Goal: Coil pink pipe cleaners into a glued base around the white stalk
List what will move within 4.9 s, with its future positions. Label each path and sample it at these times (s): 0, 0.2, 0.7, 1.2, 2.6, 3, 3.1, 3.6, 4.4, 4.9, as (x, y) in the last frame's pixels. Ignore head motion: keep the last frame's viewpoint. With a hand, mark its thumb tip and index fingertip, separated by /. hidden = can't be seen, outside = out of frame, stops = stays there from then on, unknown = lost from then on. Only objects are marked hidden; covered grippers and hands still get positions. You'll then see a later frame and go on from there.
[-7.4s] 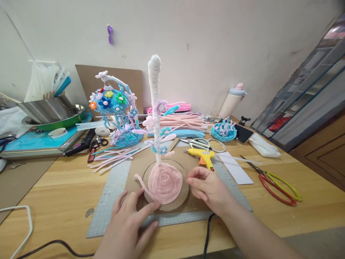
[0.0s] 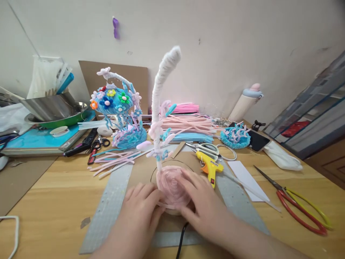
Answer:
white pipe-cleaner stalk on round base with pink coil: (168, 180) (169, 178) (163, 173) (166, 172) (161, 178) (159, 173) stops
yellow hot glue gun: (210, 165) (210, 165) (210, 165) (210, 165) (210, 165) (210, 165) (210, 165) (210, 165) (212, 168) (229, 165)
left hand: (159, 204)/(164, 206) (156, 199)/(161, 191) (159, 205)/(159, 194) (164, 201)/(166, 196) unknown
right hand: (181, 204)/(175, 178) (177, 219)/(180, 173) (183, 182)/(176, 178) (187, 165)/(185, 169) (187, 203)/(178, 162) (200, 169)/(192, 159) (204, 176)/(193, 171) (206, 201)/(194, 196) (212, 169)/(223, 188) (225, 171)/(230, 178)

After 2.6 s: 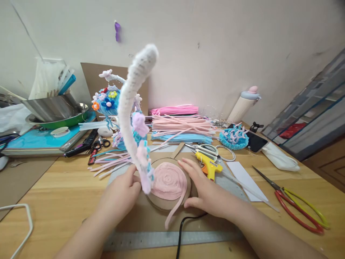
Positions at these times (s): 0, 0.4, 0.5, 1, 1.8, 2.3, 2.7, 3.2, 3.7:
yellow hot glue gun: (209, 165) (209, 165) (209, 165) (209, 165) (210, 167) (226, 163) outside (249, 215) (210, 178)
right hand: (187, 202)/(178, 162) (200, 168)/(191, 158) (204, 175)/(192, 170) (205, 199)/(193, 195) (211, 169)/(222, 187) (224, 170)/(228, 177) (317, 146)/(324, 139) (233, 215)/(224, 213) (205, 183)/(200, 183)

